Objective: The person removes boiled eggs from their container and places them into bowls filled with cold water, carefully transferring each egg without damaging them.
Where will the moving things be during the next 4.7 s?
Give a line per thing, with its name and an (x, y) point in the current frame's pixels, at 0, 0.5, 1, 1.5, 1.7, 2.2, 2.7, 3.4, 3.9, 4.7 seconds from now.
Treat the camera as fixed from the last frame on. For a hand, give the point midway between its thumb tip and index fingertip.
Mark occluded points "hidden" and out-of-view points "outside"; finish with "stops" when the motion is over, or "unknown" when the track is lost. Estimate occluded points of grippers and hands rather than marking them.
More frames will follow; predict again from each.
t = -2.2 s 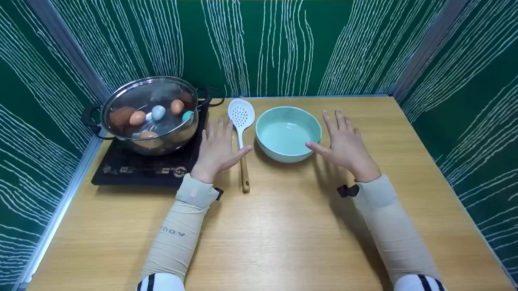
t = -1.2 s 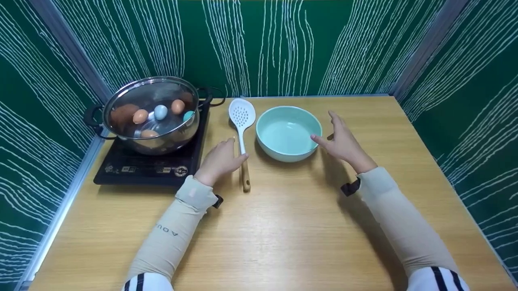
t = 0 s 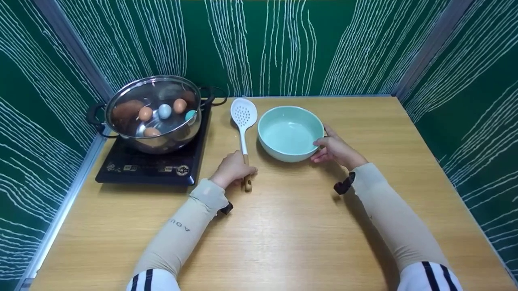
white slotted spoon with wooden handle: (243, 132) (243, 132) (241, 130) (241, 129) (241, 129) (240, 119) (244, 103) (230, 78) (207, 68) (165, 74)
left hand: (262, 166) (256, 166) (258, 157) (253, 153) (250, 154) (248, 152) (244, 140) (223, 115) (198, 105) (147, 109)

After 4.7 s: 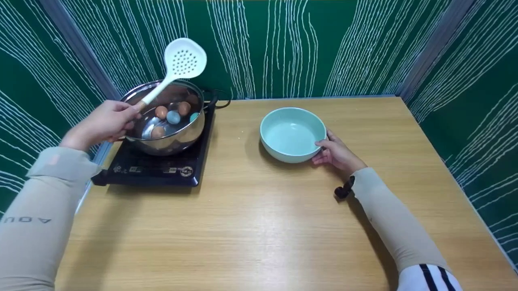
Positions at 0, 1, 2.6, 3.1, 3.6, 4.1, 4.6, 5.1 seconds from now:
white slotted spoon with wooden handle: (169, 78) (142, 102) hidden (157, 130) (162, 131) (160, 130) (156, 129) (154, 122)
pale gray-blue egg: (173, 117) (173, 117) hidden hidden hidden hidden (185, 121) (183, 115)
left hand: (152, 112) (126, 127) unknown

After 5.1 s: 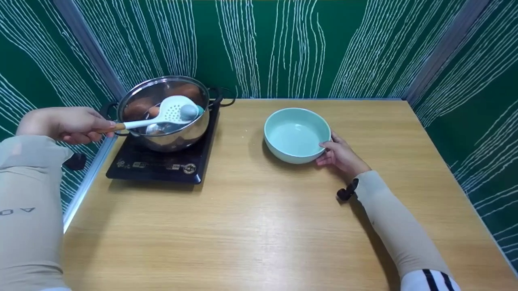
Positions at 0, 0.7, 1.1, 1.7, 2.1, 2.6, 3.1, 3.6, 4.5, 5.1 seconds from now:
white slotted spoon with wooden handle: (159, 119) (166, 104) (173, 100) (186, 93) (203, 89) (223, 94) (239, 98) (250, 104) (265, 122) (274, 131)
pale gray-blue egg: (189, 112) (188, 96) (197, 91) (210, 86) (225, 81) (245, 87) (261, 92) (272, 100) (285, 119) (295, 132)
left hand: (127, 133) (133, 125) (141, 120) (158, 113) (177, 110) (198, 114) (214, 119) (225, 125) (240, 139) (249, 146)

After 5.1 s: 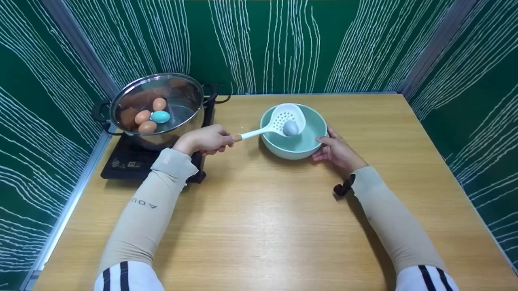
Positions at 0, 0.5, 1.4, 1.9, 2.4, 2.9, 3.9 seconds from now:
white slotted spoon with wooden handle: (270, 128) (275, 131) (277, 127) (269, 109) (258, 98) (241, 87) (206, 78)
pale gray-blue egg: (291, 128) (296, 134) (301, 140) stops
left hand: (245, 143) (249, 144) (253, 141) (245, 130) (233, 121) (217, 116) (186, 110)

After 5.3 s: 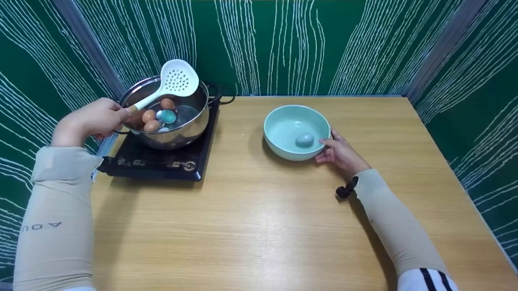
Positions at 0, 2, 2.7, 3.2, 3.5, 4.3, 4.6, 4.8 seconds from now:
white slotted spoon with wooden handle: (162, 91) (157, 121) (171, 122) (171, 124) (171, 123) (165, 110) (163, 104) (164, 102)
turquoise egg: (168, 116) (183, 122) (189, 119) (193, 116) (193, 114) (188, 99) (186, 93) (186, 90)
left hand: (142, 118) (139, 134) (147, 135) (147, 132) (143, 132) (133, 125) (132, 121) (133, 118)

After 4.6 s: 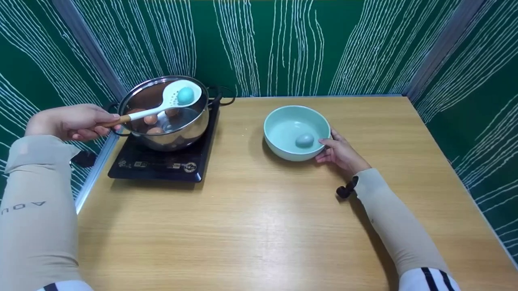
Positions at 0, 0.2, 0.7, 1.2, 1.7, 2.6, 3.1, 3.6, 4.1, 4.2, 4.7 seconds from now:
white slotted spoon with wooden handle: (163, 106) (164, 104) (175, 95) (192, 92) (215, 96) (248, 104) (260, 114) (266, 122) (272, 124) (272, 124) (276, 125)
turquoise egg: (185, 95) (186, 92) (195, 83) (213, 80) (238, 86) (272, 97) (281, 107) (287, 116) (291, 119) (292, 119) (295, 123)
left hand: (132, 124) (133, 120) (142, 111) (160, 109) (188, 111) (221, 121) (233, 130) (246, 139) (257, 142) (259, 142) (263, 145)

